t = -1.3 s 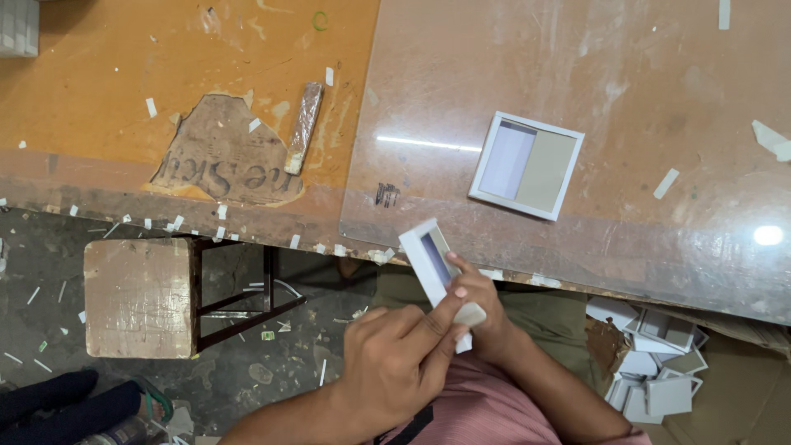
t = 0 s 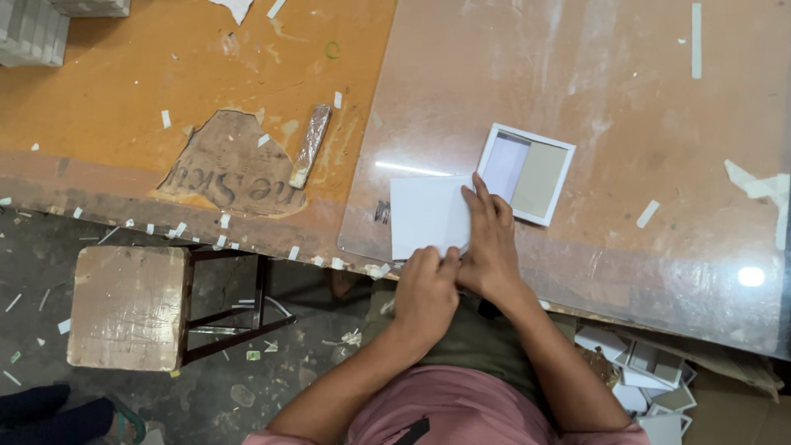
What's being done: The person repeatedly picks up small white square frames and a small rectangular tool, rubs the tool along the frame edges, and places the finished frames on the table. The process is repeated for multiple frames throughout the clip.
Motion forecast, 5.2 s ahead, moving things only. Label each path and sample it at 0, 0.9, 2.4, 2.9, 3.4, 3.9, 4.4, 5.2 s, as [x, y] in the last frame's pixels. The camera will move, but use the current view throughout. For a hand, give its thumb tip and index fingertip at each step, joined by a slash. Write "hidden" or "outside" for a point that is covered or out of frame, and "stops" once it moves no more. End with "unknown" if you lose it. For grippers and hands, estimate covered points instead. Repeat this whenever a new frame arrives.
white square box frame: [431, 216] [425, 195] [419, 200] [452, 235] [663, 408] hidden hidden hidden
white square box frame: [524, 174] [524, 174] [524, 174] [524, 174] [524, 174] [496, 190] [505, 199] [504, 201]
small flat rubbing tool: hidden [413, 186] [413, 184] [354, 248] [342, 245] [347, 246] [421, 178] [420, 188]
left hand: [447, 269]/[455, 246] [442, 187]/[452, 174] [444, 191]/[448, 182] [379, 251]/[388, 241] [367, 241]/[370, 228] [377, 239]/[374, 223] [453, 168]/[461, 157] [439, 180]/[445, 173]
right hand: [446, 261]/[466, 190] [440, 241]/[480, 171] [394, 251]/[462, 175] [443, 281]/[497, 232] unknown

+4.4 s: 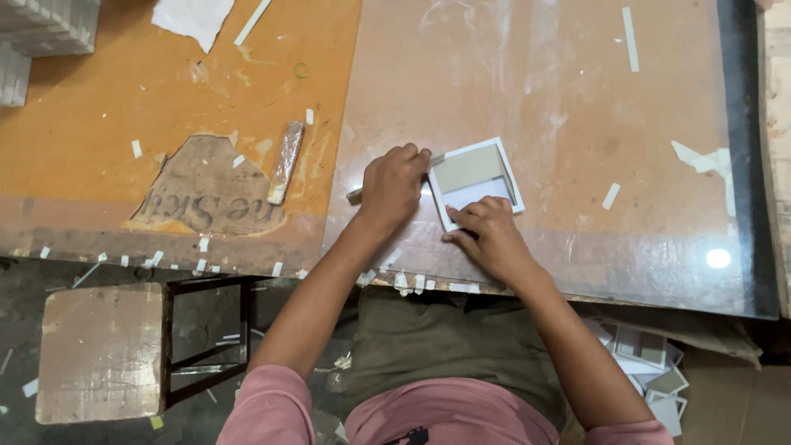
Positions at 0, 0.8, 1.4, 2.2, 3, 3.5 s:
white square box frame: [475, 184] [473, 188] [480, 193] [499, 215] [494, 227] [497, 234]
small flat rubbing tool: [394, 178] [394, 188] [400, 187] [424, 218] [405, 245] [367, 218]
left hand: [424, 166]/[430, 154] [411, 179]/[416, 172] [423, 186]/[434, 170] [436, 213]/[442, 206] [434, 247]/[447, 229] [395, 209]/[404, 197]
right hand: [446, 240]/[450, 212] [462, 241]/[461, 224] [458, 256]/[472, 201] [463, 257]/[486, 205] [470, 275]/[477, 206] [470, 226]/[475, 210]

